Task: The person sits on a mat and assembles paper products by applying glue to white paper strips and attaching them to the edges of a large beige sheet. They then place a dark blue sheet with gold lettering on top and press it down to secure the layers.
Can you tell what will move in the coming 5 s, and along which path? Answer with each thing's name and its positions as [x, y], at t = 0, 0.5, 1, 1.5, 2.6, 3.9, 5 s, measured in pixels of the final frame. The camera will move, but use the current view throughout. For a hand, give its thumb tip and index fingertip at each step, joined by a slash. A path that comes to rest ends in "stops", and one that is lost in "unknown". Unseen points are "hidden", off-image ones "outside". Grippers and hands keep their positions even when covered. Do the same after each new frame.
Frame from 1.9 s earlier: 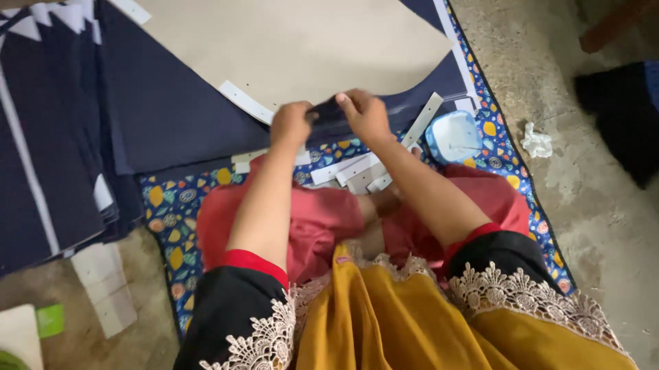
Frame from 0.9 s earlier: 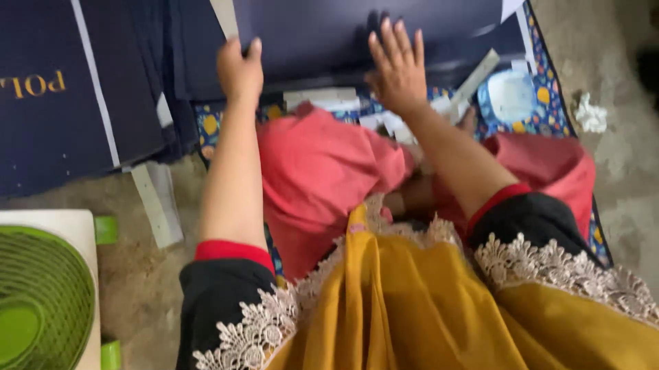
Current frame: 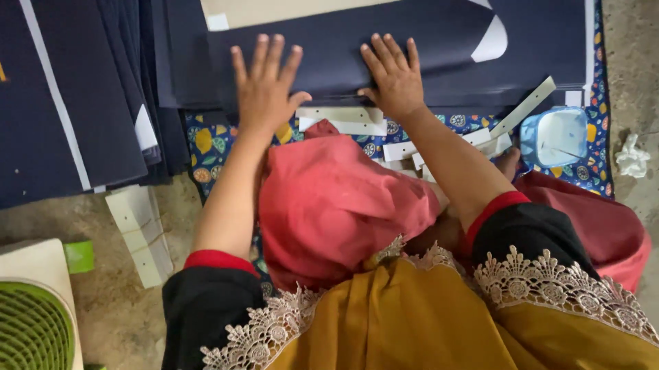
folded navy POLO paper bag with beige inside: [345, 41] [342, 39] [334, 44] [341, 36] [341, 32] [341, 25] [335, 35]
left hand: [309, 97]/[299, 48] [290, 85]/[293, 52] [295, 93]/[290, 62] [297, 91]/[291, 63] [291, 81]/[284, 54] [294, 79]/[266, 47] [295, 79]/[264, 47]
right hand: [361, 92]/[363, 46] [366, 81]/[365, 48] [360, 84]/[359, 54] [357, 90]/[360, 59] [343, 70]/[351, 43] [333, 71]/[339, 42] [456, 59]/[471, 36]

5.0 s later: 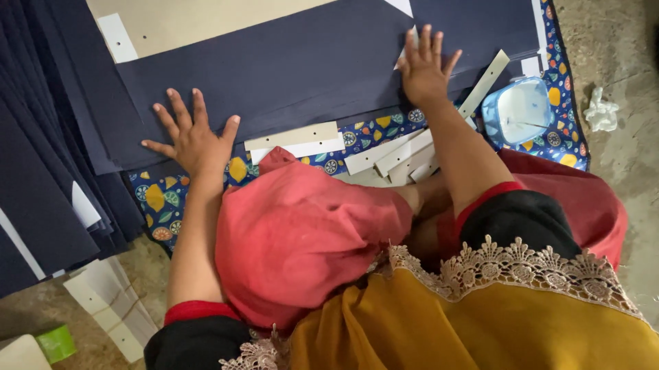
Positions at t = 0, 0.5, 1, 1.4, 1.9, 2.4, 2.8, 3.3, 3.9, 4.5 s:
folded navy POLO paper bag with beige inside: [268, 62] [260, 61] [263, 62] [326, 11] [282, 6] [304, 21] [324, 28] [347, 90] [360, 62] [349, 46]
left hand: [236, 118]/[196, 91] [235, 118]/[196, 90] [235, 127]/[197, 95] [224, 124]/[198, 97] [214, 123]/[185, 97] [235, 120]/[210, 98] [228, 139]/[207, 115] [260, 188]/[224, 184] [274, 140]/[269, 94] [254, 105]/[193, 62]
right hand: [402, 56]/[412, 29] [341, 71]/[351, 41] [244, 120]/[234, 92] [430, 55]/[449, 56] [290, 86]/[283, 64] [318, 102]/[316, 73] [317, 135]/[302, 122] [404, 110]/[386, 81] [360, 128]/[350, 93] [384, 99]/[374, 75]

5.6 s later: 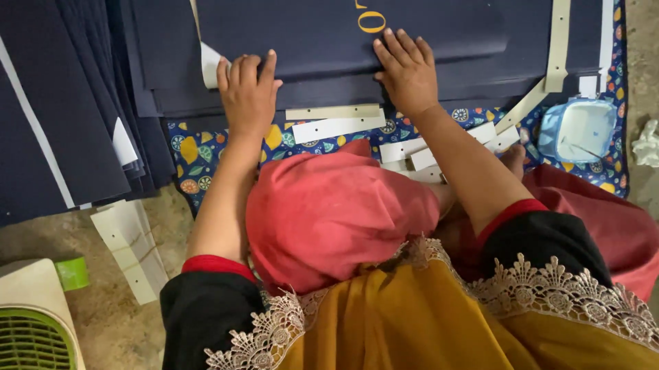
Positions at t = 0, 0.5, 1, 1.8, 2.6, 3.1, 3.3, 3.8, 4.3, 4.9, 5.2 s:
folded navy POLO paper bag with beige inside: [350, 31] [350, 36] [356, 31] [351, 28] [354, 29] [342, 28] [341, 29] [344, 30] [342, 27] [337, 18] [318, 14]
left hand: [279, 83]/[272, 53] [280, 86]/[278, 60] [287, 85]/[283, 62] [306, 103]/[280, 64] [306, 110]/[296, 70] [304, 110]/[292, 70] [303, 110]/[290, 70] [304, 109]/[291, 70] [295, 97]/[285, 66] [265, 87]/[267, 76] [238, 82]/[236, 76]
right hand: [379, 74]/[375, 43] [375, 73]/[372, 48] [379, 70]/[374, 53] [351, 95]/[352, 62] [357, 89]/[356, 59] [366, 70]/[367, 43] [367, 68]/[368, 41] [433, 46]/[434, 26] [449, 44]/[458, 20] [439, 42]/[442, 30] [446, 43]/[452, 22]

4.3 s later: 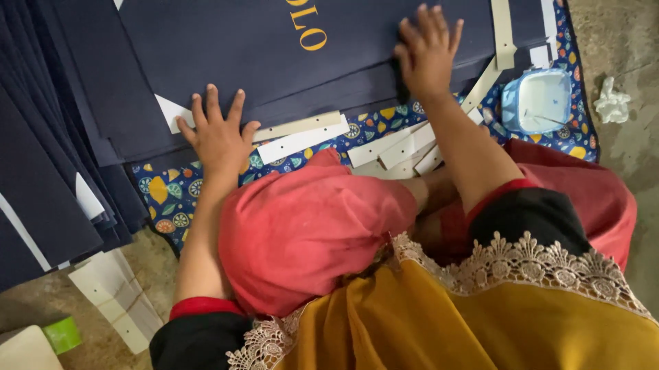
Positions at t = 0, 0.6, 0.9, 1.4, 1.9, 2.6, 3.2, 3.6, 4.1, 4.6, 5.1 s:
folded navy POLO paper bag with beige inside: [288, 46] [279, 40] [258, 41] [255, 40] [267, 40] [283, 57] [285, 62] [288, 60] [285, 59] [279, 61] [277, 59]
left hand: [255, 121]/[240, 93] [224, 117]/[224, 107] [195, 118]/[192, 112] [183, 117]/[183, 110] [198, 118]/[201, 105] [240, 112]/[225, 87] [242, 111]/[226, 84] [242, 111]/[225, 84] [246, 112]/[226, 85] [249, 114]/[227, 86] [248, 115]/[213, 86]
right hand: [398, 44]/[400, 20] [382, 46]/[384, 33] [387, 47]/[389, 26] [395, 52]/[404, 35] [401, 44]/[407, 42] [306, 115]/[313, 76] [314, 111]/[317, 76] [412, 72]/[428, 40] [327, 108]/[350, 66] [286, 138]/[288, 89] [259, 154]/[256, 104]

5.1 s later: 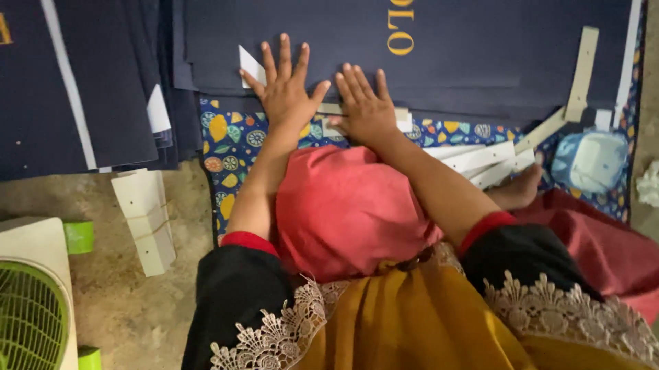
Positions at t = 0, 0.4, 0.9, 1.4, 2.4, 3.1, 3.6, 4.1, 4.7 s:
folded navy POLO paper bag with beige inside: [376, 39] [378, 37] [386, 38] [376, 31] outside [298, 4] outside outside [99, 75]
left hand: [328, 82]/[306, 44] [315, 82]/[288, 43] [313, 81]/[285, 42] [280, 75]/[260, 48] [304, 84]/[307, 75] [208, 111]/[189, 78] [222, 117]/[169, 91] [196, 111]/[143, 81] [439, 120]/[442, 80]
right hand: [324, 123]/[338, 75] [324, 117]/[345, 71] [407, 99]/[427, 65] [480, 90]/[510, 69] [371, 114]/[365, 111] [409, 73]/[426, 60] [225, 127]/[224, 101] [344, 92]/[340, 84] [473, 153]/[468, 135]

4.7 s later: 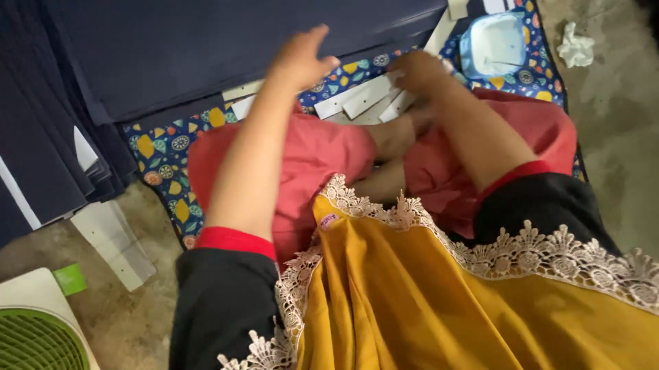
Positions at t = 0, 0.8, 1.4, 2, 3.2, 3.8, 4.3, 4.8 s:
flat navy POLO sheet with beige back: [242, 36] [242, 36] [242, 36] outside outside outside outside outside
cardboard strip with two holes: [458, 6] [458, 6] outside [425, 59] [415, 47] stops
left hand: [336, 61]/[325, 26] [344, 92]/[343, 68] [336, 45]/[329, 15] [335, 49]/[332, 29] outside [115, 25]/[117, 22] [162, 77]/[151, 80] [160, 73]/[153, 83]
right hand: [398, 84]/[389, 70] [390, 53]/[386, 44] [443, 13]/outside [438, 57]/[423, 44] [374, 33]/[380, 27] outside outside outside

